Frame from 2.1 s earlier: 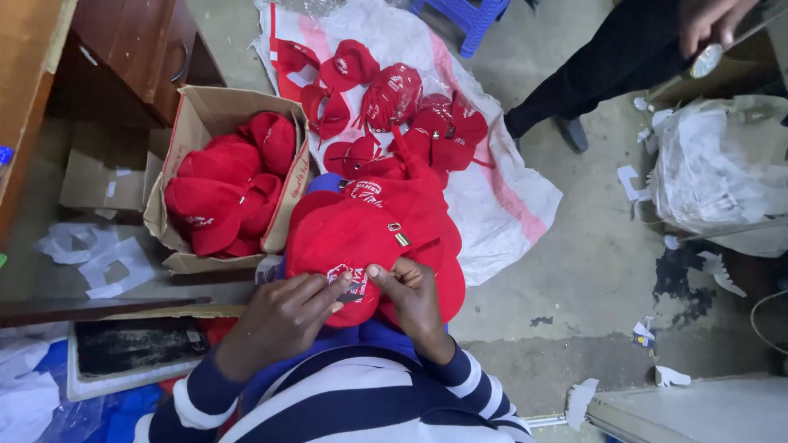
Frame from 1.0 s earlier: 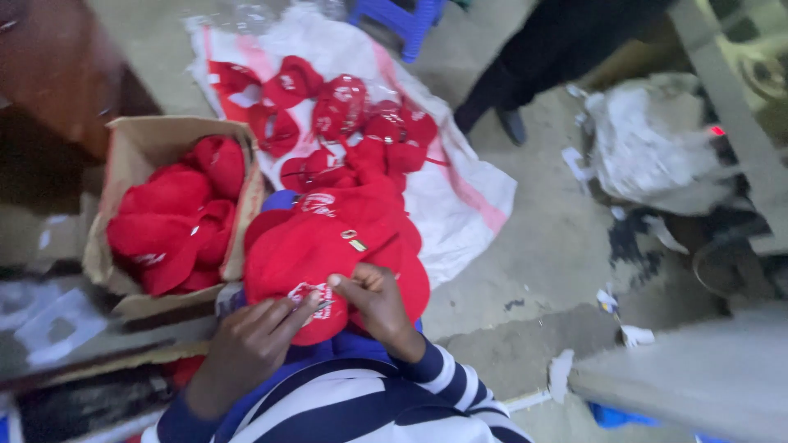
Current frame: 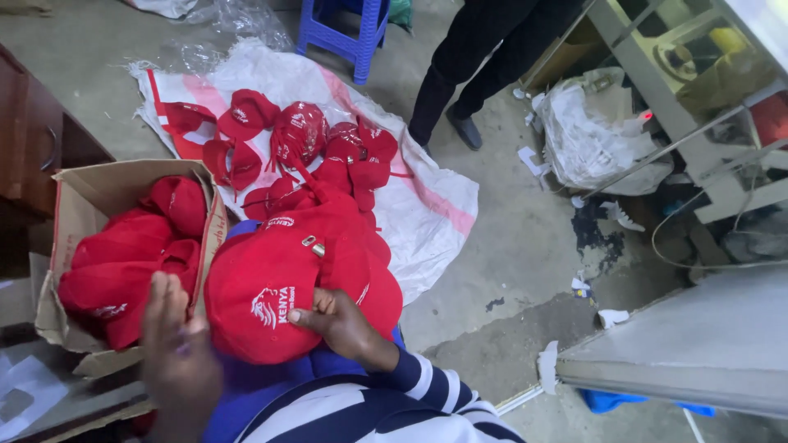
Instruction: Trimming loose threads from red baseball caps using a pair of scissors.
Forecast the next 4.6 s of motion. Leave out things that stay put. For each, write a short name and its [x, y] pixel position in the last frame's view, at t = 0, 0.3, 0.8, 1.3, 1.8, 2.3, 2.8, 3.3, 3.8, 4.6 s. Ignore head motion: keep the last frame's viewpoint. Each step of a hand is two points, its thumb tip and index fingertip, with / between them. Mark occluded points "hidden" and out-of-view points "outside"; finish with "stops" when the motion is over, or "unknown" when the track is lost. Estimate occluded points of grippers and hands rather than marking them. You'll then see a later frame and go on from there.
red baseball cap with white Kenya logos: [267, 295] [272, 294] [270, 292] [272, 291] [271, 291] [272, 290] [276, 287] [277, 287] [279, 289] [291, 302]
purple-handled thread scissors: [182, 341] [214, 347] [272, 347] [282, 343] [282, 343] [281, 342] [282, 344] [282, 347] [283, 349] [279, 241]
left hand: [195, 310]/[174, 284] [222, 326]/[227, 299] [277, 352]/[267, 320] [292, 349]/[274, 319] [291, 349]/[274, 318] [287, 351]/[275, 320] [289, 339]/[278, 316] [289, 339]/[279, 316] [303, 343]/[284, 316] [306, 235]/[334, 221]
right hand: [290, 315]/[278, 306] [291, 324]/[284, 306] [297, 309]/[284, 296] [298, 300]/[291, 304] [298, 300]/[296, 309] [300, 300]/[289, 297] [299, 299]/[292, 305] [300, 298]/[290, 299] [303, 299]/[293, 299] [311, 301]/[307, 311]

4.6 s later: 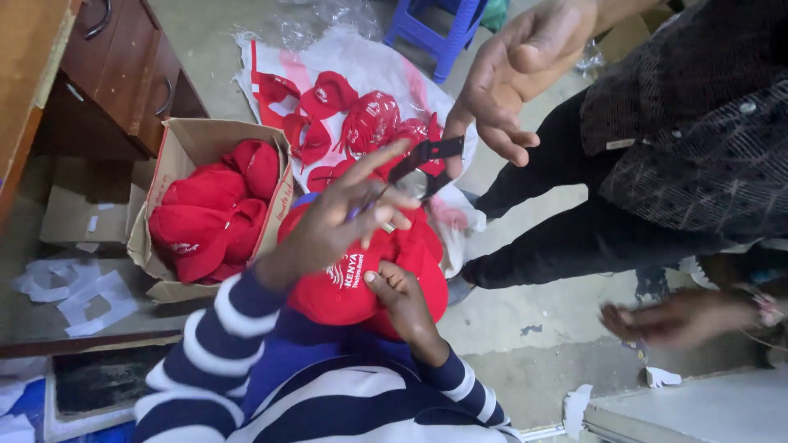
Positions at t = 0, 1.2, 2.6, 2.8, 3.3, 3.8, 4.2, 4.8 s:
red baseball cap with white Kenya logos: [347, 271] [343, 250] [339, 258] [340, 259] [343, 257] [342, 256] [338, 256] [336, 263]
purple-handled thread scissors: [363, 207] [291, 311] [173, 284] [20, 316] outside outside outside hidden
wristwatch with dark strap: [419, 172] [371, 309] [255, 244] [110, 260] outside outside outside hidden
left hand: [390, 206]/[416, 200] [322, 311]/[362, 300] [191, 269]/[221, 248] [31, 284]/[56, 265] outside outside outside [265, 388]/[298, 386]
right hand: [366, 274]/[360, 283] [370, 274]/[359, 281] [366, 273]/[353, 264] [370, 271]/[360, 268] [372, 268]/[379, 281] [371, 268]/[363, 258] [368, 266]/[371, 274] [368, 275]/[355, 264]

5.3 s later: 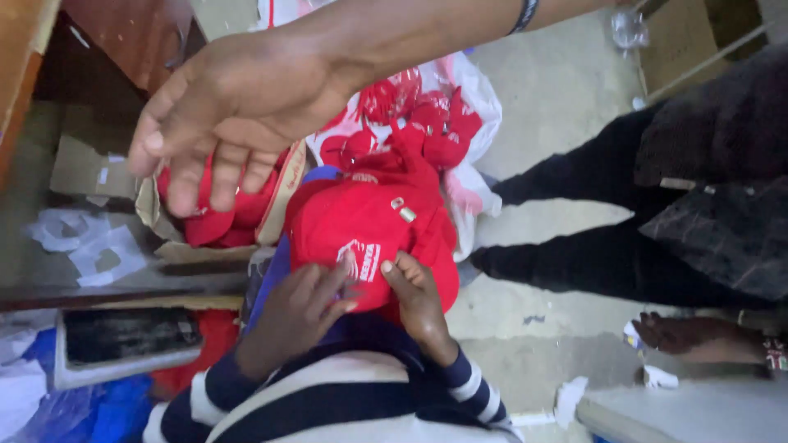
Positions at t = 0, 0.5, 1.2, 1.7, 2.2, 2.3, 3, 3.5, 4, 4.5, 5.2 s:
red baseball cap with white Kenya logos: [353, 245] [357, 249] [360, 257] [361, 258] [364, 258] [364, 257] [359, 253] [366, 260] [366, 260] [386, 281] [351, 250]
purple-handled thread scissors: hidden [356, 285] [350, 299] [348, 295] [350, 290] [351, 289] [354, 282] [324, 318] [294, 257] [286, 237] [259, 215]
left hand: [353, 304]/[353, 264] [335, 297]/[363, 277] [345, 307]/[351, 278] [343, 305]/[351, 277] [333, 302]/[357, 283] [336, 299]/[355, 281] [350, 294]/[355, 264] [355, 326]/[370, 294] [320, 258]/[327, 226] [303, 238]/[321, 213] [278, 228]/[281, 222]
right hand: [384, 267]/[375, 269] [387, 269]/[373, 260] [380, 274]/[379, 246] [380, 276]/[377, 251] [379, 274]/[382, 256] [379, 274]/[381, 256] [378, 279]/[373, 256] [381, 279]/[369, 260] [387, 272]/[373, 265] [426, 255]/[408, 244] [444, 201]/[444, 179]

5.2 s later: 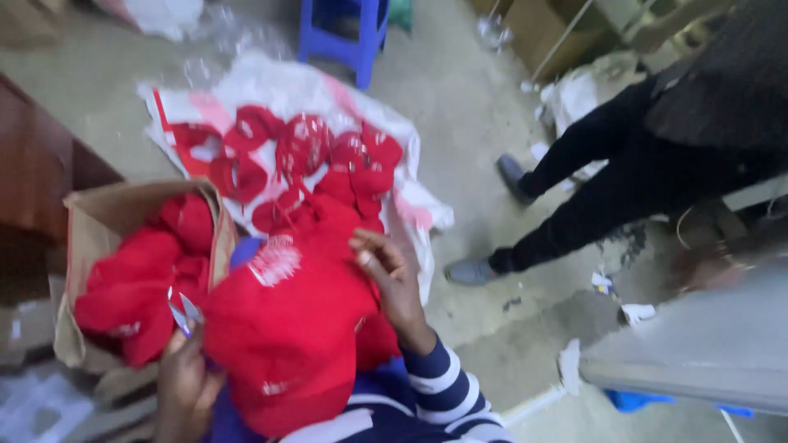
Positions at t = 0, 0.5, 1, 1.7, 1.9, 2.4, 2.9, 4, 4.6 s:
red baseball cap with white Kenya logos: [291, 330] [278, 305] [331, 323] [315, 297] [325, 296] [311, 298] [314, 299] [312, 302] [318, 304]
purple-handled thread scissors: [190, 321] [237, 361] [265, 363] [226, 392] [240, 369] [267, 327] [274, 324] [284, 346] [285, 341]
left hand: [213, 328]/[216, 320] [222, 322]/[219, 325] [270, 343]/[267, 337] [255, 375]/[279, 340] [269, 341]/[278, 303] [279, 338]/[257, 299] [275, 332]/[267, 309] [290, 352]/[280, 320] [293, 345]/[287, 316]
right hand: [363, 259]/[359, 238] [379, 304]/[371, 268] [352, 335]/[326, 303] [343, 340]/[318, 302] [354, 341]/[329, 299] [363, 354]/[327, 312] [361, 351]/[335, 305] [340, 380]/[319, 319] [331, 390]/[316, 331]

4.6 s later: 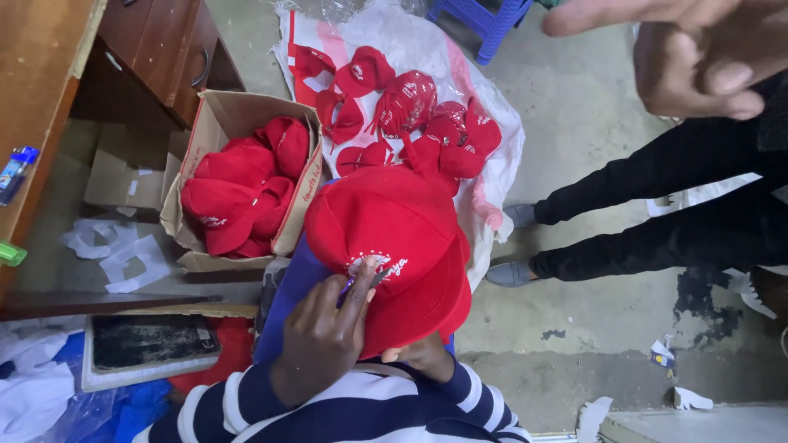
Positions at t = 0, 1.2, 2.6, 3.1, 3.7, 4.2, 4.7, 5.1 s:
right hand: [382, 340]/[379, 280] [371, 360]/[375, 322] [376, 352]/[379, 300] [377, 345]/[379, 288] [382, 343]/[380, 280] [411, 331]/[402, 265] [427, 314]/[410, 264] [428, 314]/[410, 266]

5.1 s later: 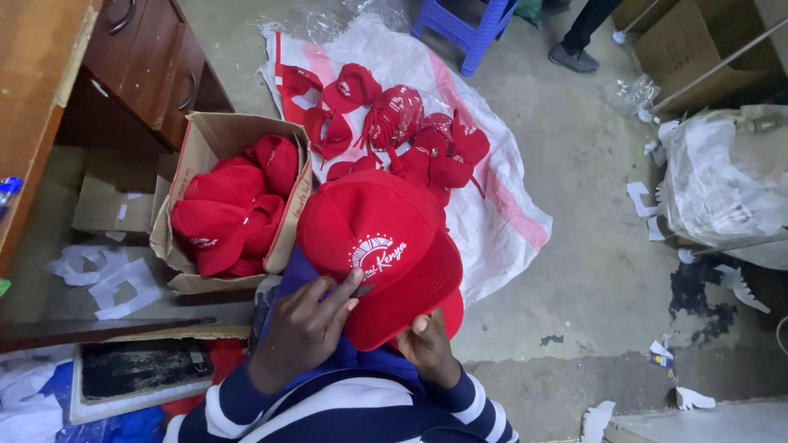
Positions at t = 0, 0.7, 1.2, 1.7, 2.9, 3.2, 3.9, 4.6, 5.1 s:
red baseball cap with white Kenya logos: [379, 256] [379, 257] [380, 257] [385, 260] [380, 290] [379, 296] [309, 289] [303, 279] [295, 245]
purple-handled thread scissors: [355, 293] [356, 290] [351, 296] [349, 288] [231, 289] [260, 281] [251, 313] [239, 353] [262, 325]
left hand: [353, 301]/[360, 271] [352, 298]/[361, 271] [345, 291]/[362, 275] [350, 293]/[356, 268] [239, 255]/[263, 237] [276, 260]/[299, 229] [270, 270]/[290, 265] [270, 365]/[300, 352] [294, 317]/[298, 303]

